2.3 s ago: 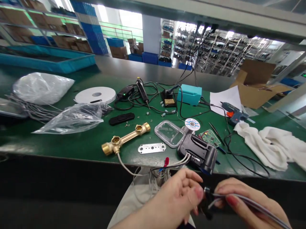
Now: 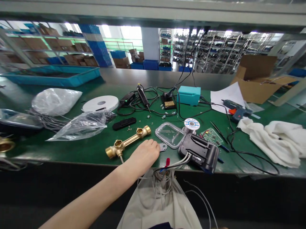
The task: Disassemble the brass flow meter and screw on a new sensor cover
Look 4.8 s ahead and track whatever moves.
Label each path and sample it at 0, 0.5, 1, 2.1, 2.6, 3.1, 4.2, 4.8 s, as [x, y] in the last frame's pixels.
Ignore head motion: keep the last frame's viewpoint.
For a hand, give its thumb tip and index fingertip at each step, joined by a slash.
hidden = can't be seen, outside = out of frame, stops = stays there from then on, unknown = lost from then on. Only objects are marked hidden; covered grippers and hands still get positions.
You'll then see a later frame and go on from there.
silver metal cover plate: [161, 147] [157, 137] outside [201, 195] [197, 185] [182, 171] [147, 161] [135, 140]
grey sensor cable: hidden hidden [259, 220] [299, 213] [216, 193] [203, 192] [128, 197] [116, 177]
grey sensor cable: hidden hidden outside outside [233, 196] [222, 193] [196, 164] [172, 150]
left hand: [153, 152]/[156, 151] [152, 147]/[153, 144] outside [203, 192]/[198, 210] [197, 186]/[195, 202] [181, 181]/[186, 181] [126, 159]/[130, 167] [118, 148]/[116, 145]

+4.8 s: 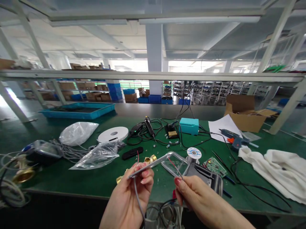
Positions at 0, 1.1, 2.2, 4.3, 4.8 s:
silver metal cover plate: [151, 165] [140, 221] hidden [135, 168] [137, 167]
grey sensor cable: [137, 196] [107, 136] hidden [115, 193] [115, 193]
grey sensor cable: [179, 173] [178, 115] hidden [142, 183] [142, 183]
right hand: [174, 178]/[180, 205] [179, 30]/[175, 54] [160, 125]/[151, 121] [144, 166]/[139, 164] [147, 167]/[144, 161]

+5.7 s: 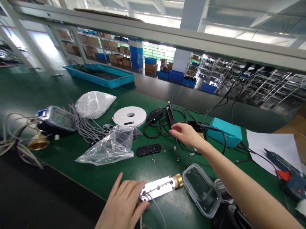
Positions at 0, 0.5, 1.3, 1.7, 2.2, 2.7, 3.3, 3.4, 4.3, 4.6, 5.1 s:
silver metal cover plate: [158, 188] [160, 188] [160, 188] [160, 188] [160, 188] [160, 188] [160, 188] [160, 188] [164, 188] [166, 187] [167, 185]
brass flow meter body: [159, 190] [159, 191] [159, 191] [159, 191] [159, 191] [159, 191] [159, 191] [159, 191] [162, 191] [166, 189] [162, 189]
black electric screwdriver: [171, 116] [170, 114] [198, 118] [210, 134] [215, 139] [215, 130] [219, 130] [220, 130] [222, 134] [221, 137] [211, 138]
small screw: hidden hidden hidden [163, 173] [166, 177] [165, 177] [165, 175] [165, 175] [168, 176] [168, 178] hidden
left hand: [147, 201]/[148, 187] [143, 164]/[147, 166] [155, 165]/[156, 166] [160, 175]/[162, 178] [162, 178]/[164, 181] [161, 179]/[163, 182] [160, 178]/[163, 181] [160, 178]/[163, 181] [164, 178]/[172, 179] [167, 178]/[174, 180] [166, 194]/[168, 185]
right hand: [171, 133]/[171, 130] [169, 124]/[175, 119] [203, 104]/[189, 106] [234, 106]/[198, 110] [234, 113]/[207, 122] [232, 109]/[208, 112] [215, 122]/[211, 120] [215, 122]/[211, 121] [211, 129]/[208, 127] [205, 134]/[202, 131] [178, 153]/[176, 133]

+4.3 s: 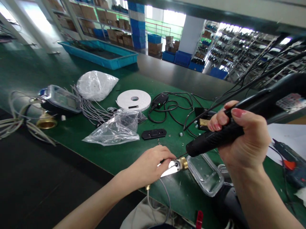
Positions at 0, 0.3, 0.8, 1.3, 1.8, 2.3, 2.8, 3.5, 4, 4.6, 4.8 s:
silver metal cover plate: [169, 169] [172, 168] [172, 166] [172, 166] [164, 168] [164, 168] [164, 168] [157, 171] [154, 172] [152, 176] [151, 174]
brass flow meter body: [167, 171] [171, 170] [167, 169] [167, 170] [163, 171] [163, 171] [163, 171] [155, 177] [152, 178] stops
black electric screwdriver: [249, 118] [247, 121] [240, 120] [230, 119] [259, 115] [260, 119] [237, 149] [220, 160] [216, 172] [199, 162] [202, 166]
small screw: hidden hidden hidden hidden hidden hidden [146, 171] [142, 193] [121, 218] hidden hidden
left hand: [170, 160]/[177, 161] [173, 161]/[179, 162] [171, 174]/[173, 166] [170, 171]/[174, 165] [155, 146]/[158, 145] [158, 143]/[160, 146] [142, 171]/[142, 162] [146, 184]/[147, 175] [152, 180]/[151, 168] [151, 177]/[152, 174] [151, 174]/[153, 171]
right hand: [235, 111]/[230, 109] [225, 118]/[221, 114] [192, 136]/[191, 114] [189, 135]/[191, 127] [219, 124]/[218, 106] [223, 128]/[220, 110] [237, 140]/[239, 124] [197, 161]/[201, 145] [172, 177]/[175, 161] [137, 188]/[146, 179] [134, 190]/[146, 177]

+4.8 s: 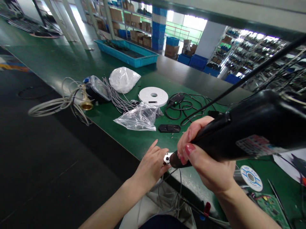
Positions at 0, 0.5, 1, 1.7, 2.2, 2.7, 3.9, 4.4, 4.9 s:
silver metal cover plate: [168, 158] [179, 159] [179, 159] [179, 159] [179, 159] [180, 159] [177, 159] [177, 159] [185, 158]
brass flow meter body: [167, 163] [178, 161] stops
black electric screwdriver: [239, 130] [268, 118] [269, 116] [260, 121] [245, 123] [228, 114] [295, 120] outside outside
small screw: hidden hidden hidden hidden hidden hidden hidden [199, 157] [208, 167]
left hand: [168, 159]/[169, 157] [167, 153]/[168, 142] [172, 139]/[173, 140] [169, 147]/[169, 150] [167, 154]/[169, 156] [168, 164]/[169, 160] [173, 132]/[174, 135] [194, 158]/[197, 160] [194, 162]/[197, 164]
right hand: [181, 148]/[193, 138] [229, 124]/[227, 103] [240, 120]/[243, 104] [230, 120]/[236, 110] [214, 127]/[218, 116] [186, 128]/[193, 121] [251, 121]/[257, 108] [297, 139]/outside [295, 154]/[301, 139]

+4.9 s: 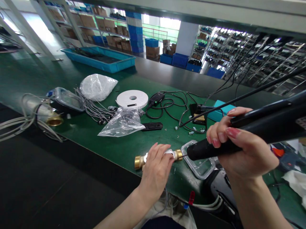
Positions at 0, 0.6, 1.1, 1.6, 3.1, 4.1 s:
silver metal cover plate: [168, 155] [160, 156] [160, 156] [161, 156] [164, 156] [166, 156]
black electric screwdriver: [253, 129] [249, 129] [246, 129] [245, 130] [243, 130] [220, 119]
left hand: [171, 157]/[174, 159] [168, 158]/[173, 155] [168, 159]/[174, 157] [170, 158]/[174, 154] [167, 165]/[173, 160] [165, 161]/[163, 153]
right hand: [230, 130]/[231, 116] [222, 133]/[225, 119] [219, 134]/[222, 121] [212, 136]/[216, 124] [205, 136]/[208, 124] [176, 136]/[181, 128]

